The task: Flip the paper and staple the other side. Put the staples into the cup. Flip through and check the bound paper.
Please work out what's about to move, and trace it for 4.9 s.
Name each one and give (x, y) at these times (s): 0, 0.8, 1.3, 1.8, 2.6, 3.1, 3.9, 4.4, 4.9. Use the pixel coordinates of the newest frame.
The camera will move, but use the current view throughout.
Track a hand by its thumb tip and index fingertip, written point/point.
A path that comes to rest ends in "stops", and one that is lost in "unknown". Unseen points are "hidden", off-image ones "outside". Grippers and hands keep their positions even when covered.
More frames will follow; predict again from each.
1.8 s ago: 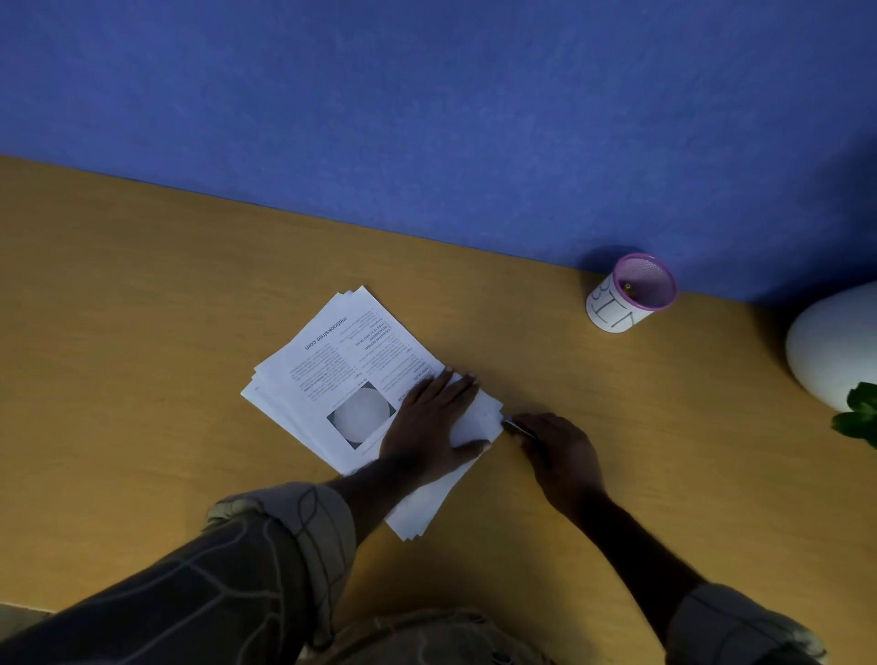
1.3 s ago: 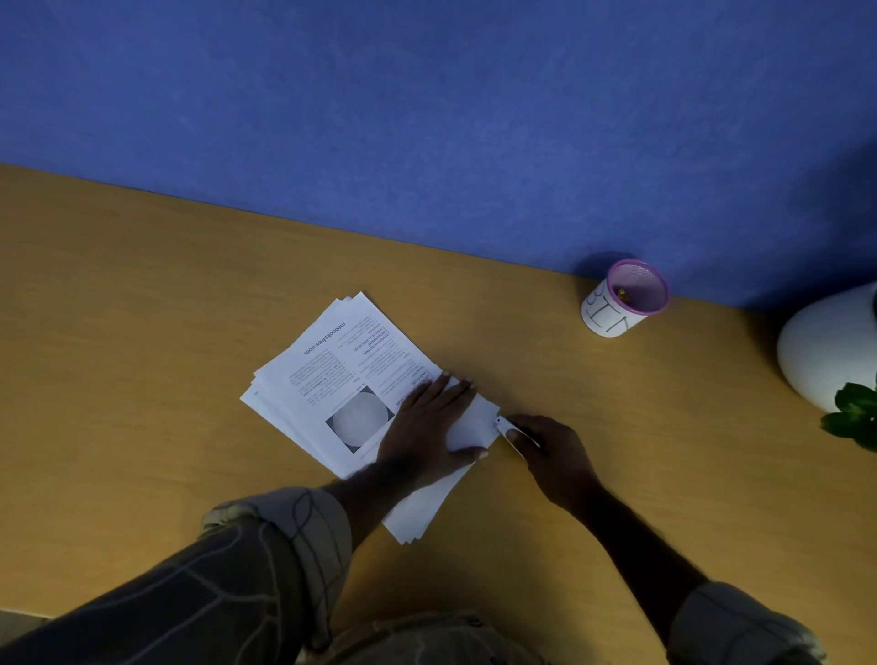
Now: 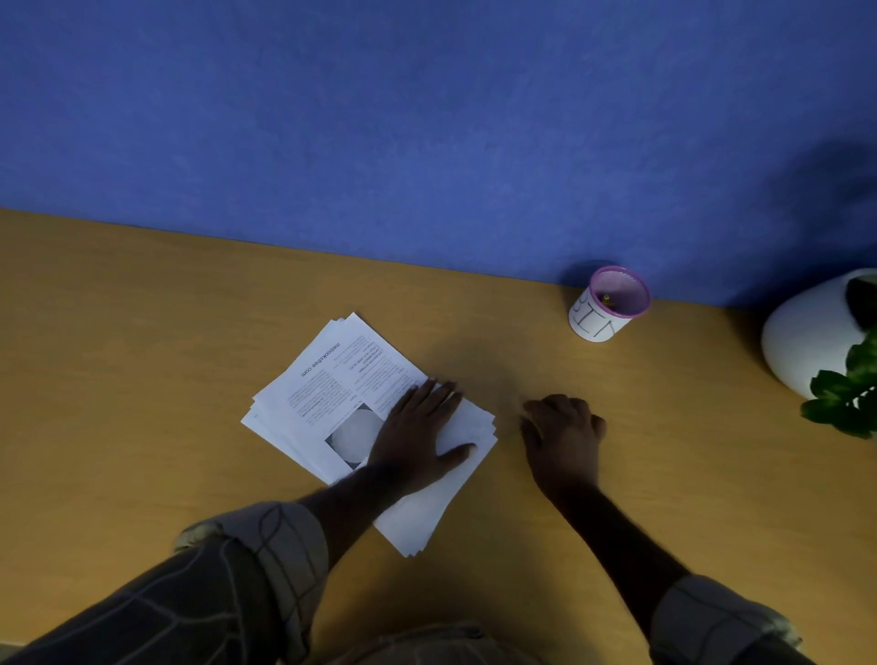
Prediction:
stack of printed papers: (362, 426) (362, 426) (362, 426) (362, 426) (376, 437) (370, 468) (445, 375) (464, 359) (472, 383)
left hand: (469, 440)/(454, 386) (429, 433)/(418, 390) (423, 434)/(419, 387) (424, 434)/(417, 389) (414, 434)/(452, 373) (406, 443)/(392, 383) (422, 323)/(422, 296) (412, 322)/(405, 302) (426, 365)/(419, 343)
right hand: (521, 423)/(521, 412) (480, 431)/(483, 435) (580, 318)/(576, 329) (624, 276)/(627, 283) (531, 371)/(532, 360) (528, 394)/(534, 375) (510, 376)/(525, 324) (518, 350)/(525, 327) (510, 395)/(521, 366)

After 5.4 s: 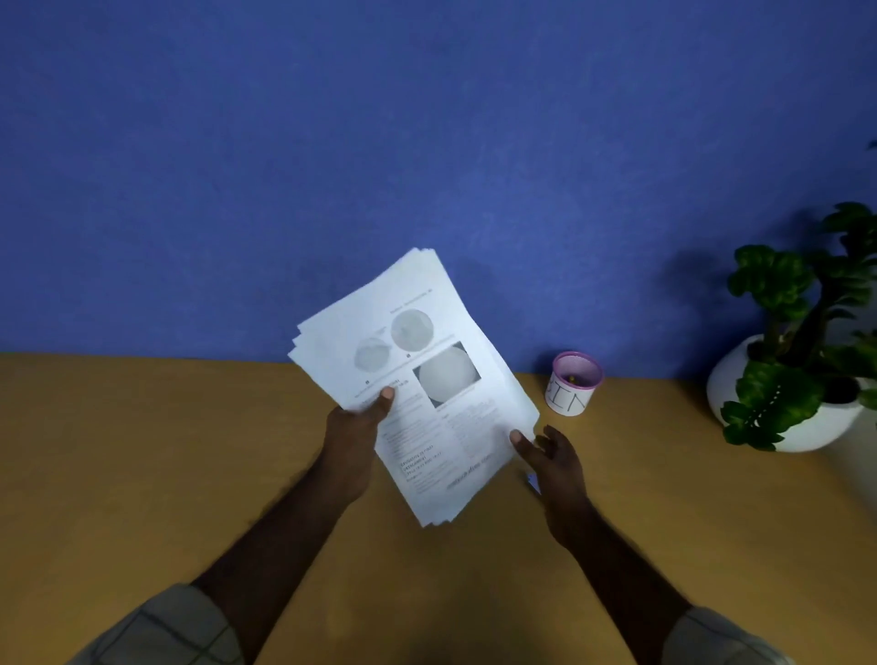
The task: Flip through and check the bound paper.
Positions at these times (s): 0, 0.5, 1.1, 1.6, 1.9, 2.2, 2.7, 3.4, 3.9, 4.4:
stack of printed papers: (418, 384) (427, 408) (444, 452) (445, 435) (450, 442) (450, 440) (453, 439) (453, 438) (450, 407) (452, 422)
left hand: (391, 391)/(388, 372) (393, 405)/(395, 394) (374, 413)/(378, 406) (395, 431)/(386, 413) (373, 407)/(382, 413) (367, 408)/(385, 416) (377, 405)/(379, 402) (394, 431)/(375, 396) (393, 414)/(386, 398) (398, 443)/(389, 426)
right hand: (512, 432)/(526, 429) (492, 437)/(488, 416) (516, 441)/(511, 425) (492, 468)/(503, 443) (518, 436)/(504, 432) (535, 423)/(512, 438) (539, 420)/(519, 439) (551, 426)/(526, 425) (510, 448)/(516, 429) (508, 475)/(522, 463)

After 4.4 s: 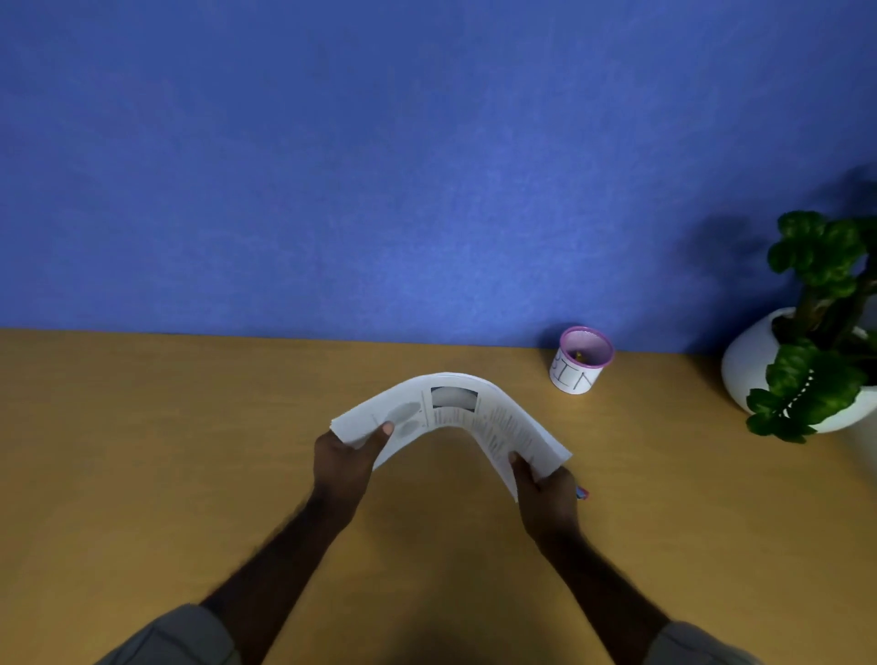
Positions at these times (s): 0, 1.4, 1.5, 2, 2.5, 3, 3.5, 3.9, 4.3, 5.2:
stack of printed papers: (451, 409) (455, 369) (465, 369) (447, 410) (458, 407) (462, 401) (401, 401) (421, 406) (426, 436) (459, 377)
left hand: (393, 432)/(383, 414) (405, 411)/(403, 394) (398, 408)/(399, 394) (404, 393)/(411, 387) (423, 434)/(423, 430) (412, 425)/(412, 419) (371, 419)/(372, 413) (386, 422)/(387, 417) (384, 424)/(379, 423) (339, 402)/(342, 388)
right hand: (511, 463)/(525, 448) (463, 409)/(469, 381) (474, 411)/(479, 381) (484, 431)/(476, 400) (476, 445)/(475, 435) (483, 458)/(480, 448) (505, 433)/(483, 443) (480, 438)/(469, 434) (485, 399)/(533, 349) (528, 402)/(528, 383)

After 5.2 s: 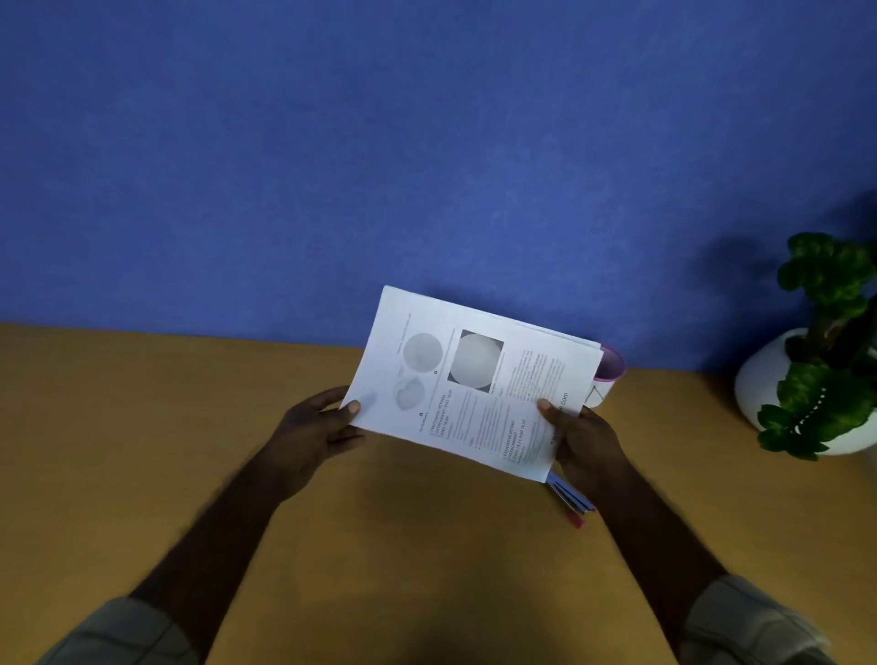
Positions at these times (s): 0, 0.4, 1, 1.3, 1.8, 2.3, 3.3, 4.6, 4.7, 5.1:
stack of printed papers: (473, 384) (480, 381) (471, 387) (471, 393) (467, 433) (466, 428) (470, 400) (456, 440) (451, 434) (463, 416)
left hand: (357, 403)/(360, 391) (363, 406)/(370, 384) (379, 365)/(387, 366) (393, 391)/(394, 378) (393, 397)/(392, 391) (388, 386)/(392, 385) (406, 398)/(400, 384) (419, 377)/(416, 355) (425, 369)/(421, 349) (415, 330)/(385, 303)
right hand: (539, 411)/(540, 392) (549, 411)/(550, 393) (544, 416)/(541, 398) (536, 424)/(537, 406) (532, 428)/(528, 418) (558, 405)/(525, 415) (529, 430)/(533, 412) (477, 406)/(479, 366) (480, 393)/(474, 384) (523, 382)/(518, 357)

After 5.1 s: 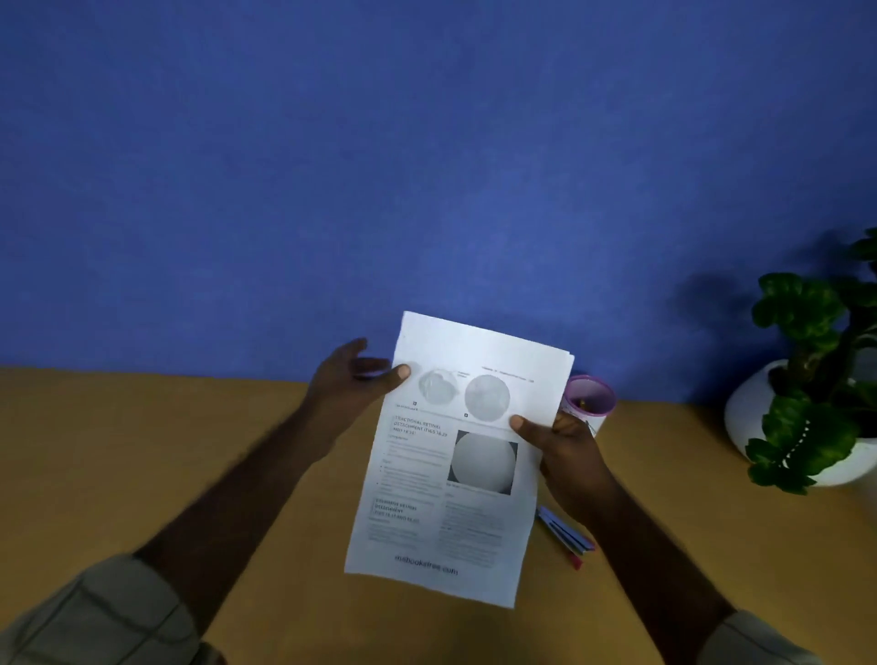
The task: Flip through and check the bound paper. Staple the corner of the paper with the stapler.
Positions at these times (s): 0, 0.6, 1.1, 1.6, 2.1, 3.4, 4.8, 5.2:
stack of printed papers: (456, 457) (430, 476) (390, 473) (388, 504) (386, 511) (363, 493) (348, 406) (340, 408)
pink and metal stapler: (565, 535) (565, 535) (565, 535) (552, 522) hidden (513, 496) hidden (522, 273)
left hand: (407, 371)/(378, 344) (402, 378)/(387, 404) (385, 388)/(374, 413) (392, 413)/(388, 438) (399, 427)/(394, 448) (386, 418)/(384, 441) (399, 286)/(407, 299) (400, 287)/(410, 295)
right hand: (514, 421)/(509, 395) (495, 452)/(490, 433) (572, 501)/(557, 475) (550, 536)/(558, 529) (532, 534)/(538, 526) (502, 482)/(495, 462) (456, 337)/(446, 308) (456, 341)/(450, 315)

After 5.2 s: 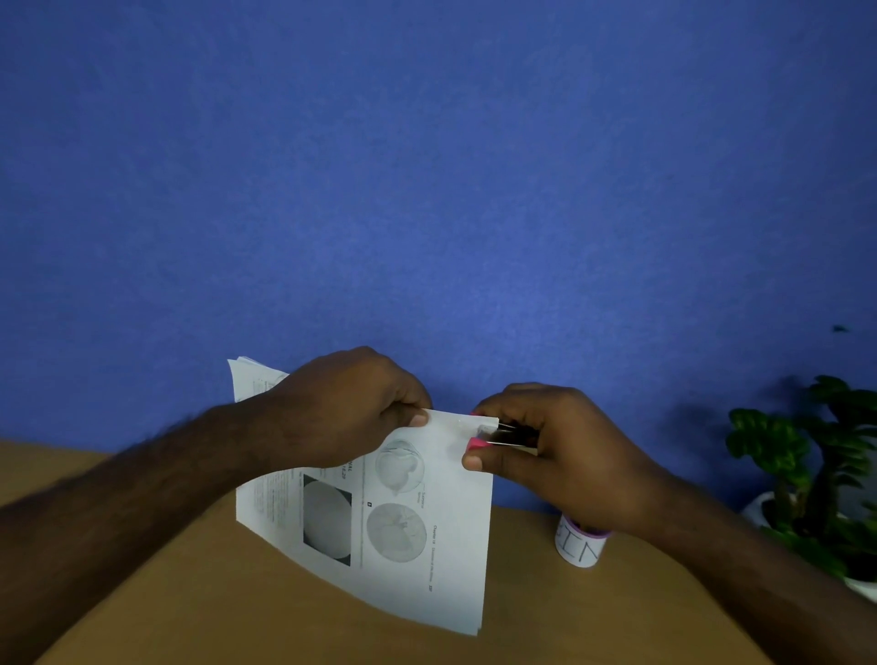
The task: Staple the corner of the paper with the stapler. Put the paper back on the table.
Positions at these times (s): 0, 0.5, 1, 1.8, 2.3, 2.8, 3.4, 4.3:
stack of printed papers: (366, 505) (374, 512) (378, 522) (419, 506) (446, 524) (456, 515) (466, 580) (459, 584)
pink and metal stapler: (504, 435) (503, 439) (525, 436) outside outside outside stops
left hand: (423, 407)/(429, 412) (431, 410)/(439, 412) (425, 411)/(429, 419) (396, 431)/(409, 442) (396, 453)/(418, 458) (399, 439)/(416, 439) (409, 593)/(413, 595) (403, 591)/(410, 594)
right hand: (466, 455)/(461, 433) (466, 450)/(465, 438) (494, 454)/(503, 443) (595, 641)/(614, 657) outside (528, 534)/(509, 521) (517, 566)/(515, 584) (507, 604)/(508, 578)

